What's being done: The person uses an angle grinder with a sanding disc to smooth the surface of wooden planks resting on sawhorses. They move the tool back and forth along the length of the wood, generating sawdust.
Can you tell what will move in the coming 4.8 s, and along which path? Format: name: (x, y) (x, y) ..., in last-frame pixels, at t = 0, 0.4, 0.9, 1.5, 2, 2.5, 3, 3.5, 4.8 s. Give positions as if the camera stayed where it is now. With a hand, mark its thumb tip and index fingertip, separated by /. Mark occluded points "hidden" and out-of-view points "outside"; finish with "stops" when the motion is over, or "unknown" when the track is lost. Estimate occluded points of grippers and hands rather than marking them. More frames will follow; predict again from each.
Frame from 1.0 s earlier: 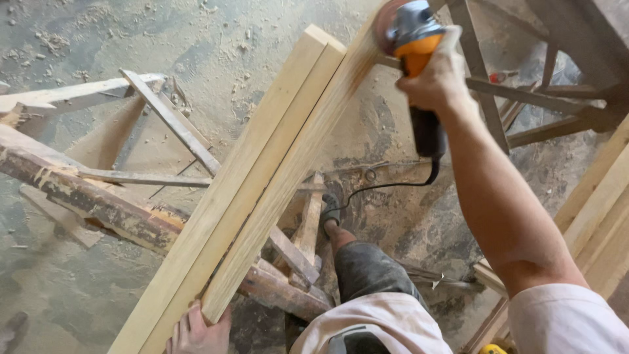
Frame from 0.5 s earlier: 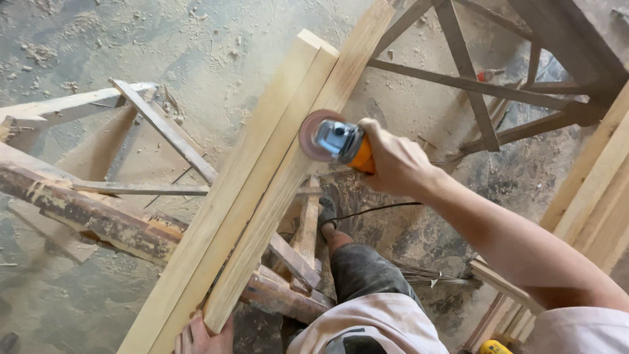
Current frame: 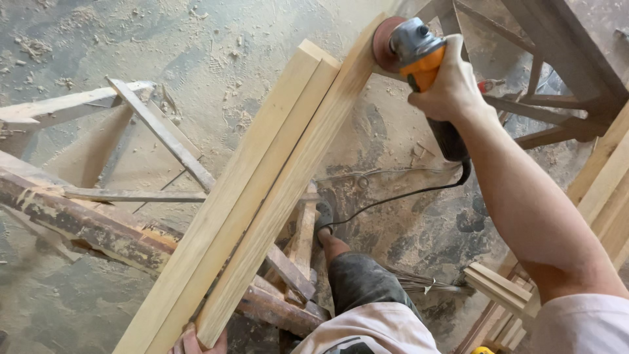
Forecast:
orange and black angle grinder: (427, 74) (411, 80) (411, 82) (348, 180) (360, 177) (439, 93) (445, 216) (445, 269) (321, 207)
short pale wooden plank: (292, 179) (294, 184) (287, 189) (293, 176) (291, 176) (297, 194) (306, 140) (271, 110) hidden
left hand: (214, 309)/(188, 327) (219, 313)/(197, 328) (214, 320)/(192, 336) (224, 323)/(202, 329) (218, 319)/(196, 328) (204, 333)/(185, 339) (243, 289)/(204, 272) (226, 259)/(182, 238) (327, 237)/(310, 230)
right hand: (415, 98)/(445, 49) (404, 104)/(431, 54) (409, 107)/(430, 55) (348, 198)/(357, 152) (360, 193)/(371, 154) (426, 107)/(463, 73) (437, 208)/(448, 196) (441, 261)/(437, 250) (369, 265)/(369, 265)

